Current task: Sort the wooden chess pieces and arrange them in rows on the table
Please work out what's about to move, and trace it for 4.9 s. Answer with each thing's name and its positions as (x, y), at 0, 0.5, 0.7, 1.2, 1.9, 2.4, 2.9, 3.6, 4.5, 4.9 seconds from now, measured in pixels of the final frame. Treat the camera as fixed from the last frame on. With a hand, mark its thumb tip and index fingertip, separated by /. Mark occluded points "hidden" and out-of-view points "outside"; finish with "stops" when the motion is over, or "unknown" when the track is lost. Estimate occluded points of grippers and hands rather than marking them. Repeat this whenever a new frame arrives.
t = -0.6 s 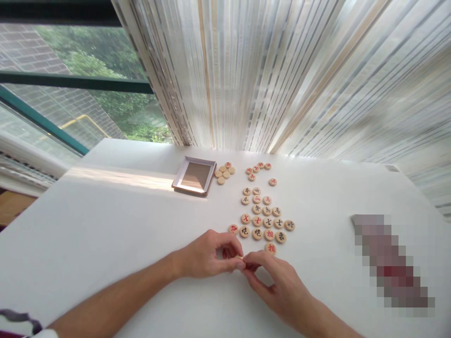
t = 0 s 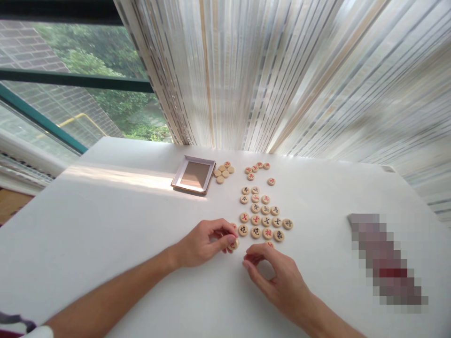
round wooden chess piece with red character: (233, 244) (223, 219) (221, 222) (224, 225) (221, 227) stops
left hand: (235, 238)/(236, 238) (222, 222)/(225, 218) (220, 227)/(224, 225) (224, 231)/(231, 224) (221, 231)/(226, 222) (220, 231)/(228, 221) (222, 209)/(227, 203) (228, 182)/(226, 160) (218, 182)/(220, 177) (219, 177)/(227, 173)
right hand: (250, 263)/(247, 259) (254, 263)/(249, 262) (255, 261)/(249, 261) (255, 261)/(248, 260) (235, 260)/(229, 241) (237, 259)/(232, 242) (307, 203)/(301, 200) (315, 196)/(305, 198) stops

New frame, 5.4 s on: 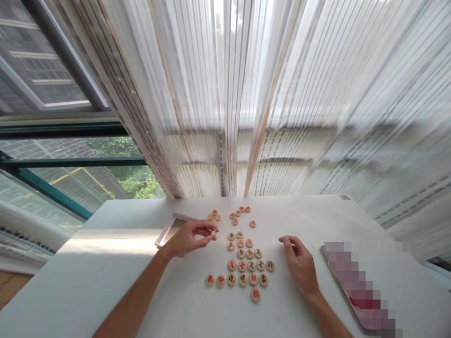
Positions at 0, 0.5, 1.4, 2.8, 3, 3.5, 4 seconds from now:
round wooden chess piece with black character: (214, 233) (214, 246) (215, 247) (220, 251) (219, 250) (240, 279) (246, 276)
left hand: (213, 238)/(217, 231) (215, 253)/(214, 246) (217, 255)/(214, 252) (222, 259)/(224, 249) (222, 259)/(223, 248) (242, 289)/(242, 277) (250, 288)/(251, 275)
right hand: (285, 238)/(280, 241) (284, 239)/(280, 241) (282, 240)/(279, 243) (277, 245)/(273, 246) (277, 245)/(273, 246) (255, 279)/(255, 282) (251, 279)/(254, 281)

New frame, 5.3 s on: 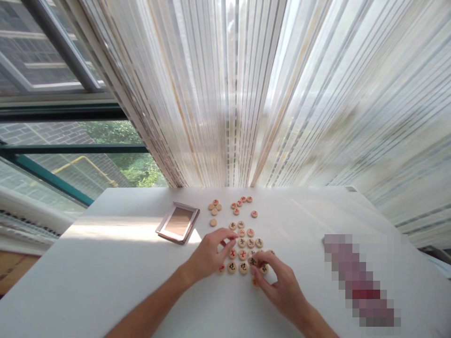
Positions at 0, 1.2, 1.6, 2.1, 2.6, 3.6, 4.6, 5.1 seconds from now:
left hand: (237, 242)/(243, 238) (235, 239)/(238, 235) (255, 268)/(251, 264) (252, 264)/(256, 268) (249, 264)/(253, 258) (252, 273)/(256, 265) (251, 263)/(255, 258) (255, 264)/(250, 262)
right hand: (257, 269)/(254, 261) (258, 259)/(257, 250) (253, 272)/(250, 263) (251, 273)/(248, 265) (253, 269)/(251, 258) (255, 262)/(253, 264) (257, 262)/(254, 258) (254, 271)/(250, 263)

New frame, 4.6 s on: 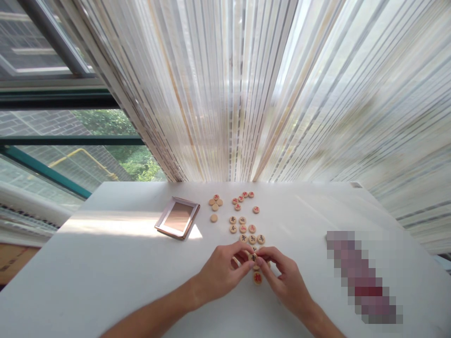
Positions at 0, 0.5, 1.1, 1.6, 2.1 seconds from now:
round wooden chess piece with black character: (254, 257) (251, 259) (254, 258) (246, 247) (233, 229)
left hand: (254, 262)/(257, 257) (258, 264)/(253, 261) (251, 252)/(257, 254) (250, 251)/(248, 244) (235, 233)/(233, 229)
right hand: (260, 261)/(256, 256) (257, 270)/(253, 262) (256, 265)/(256, 258) (258, 267)/(254, 256) (264, 258)/(258, 251)

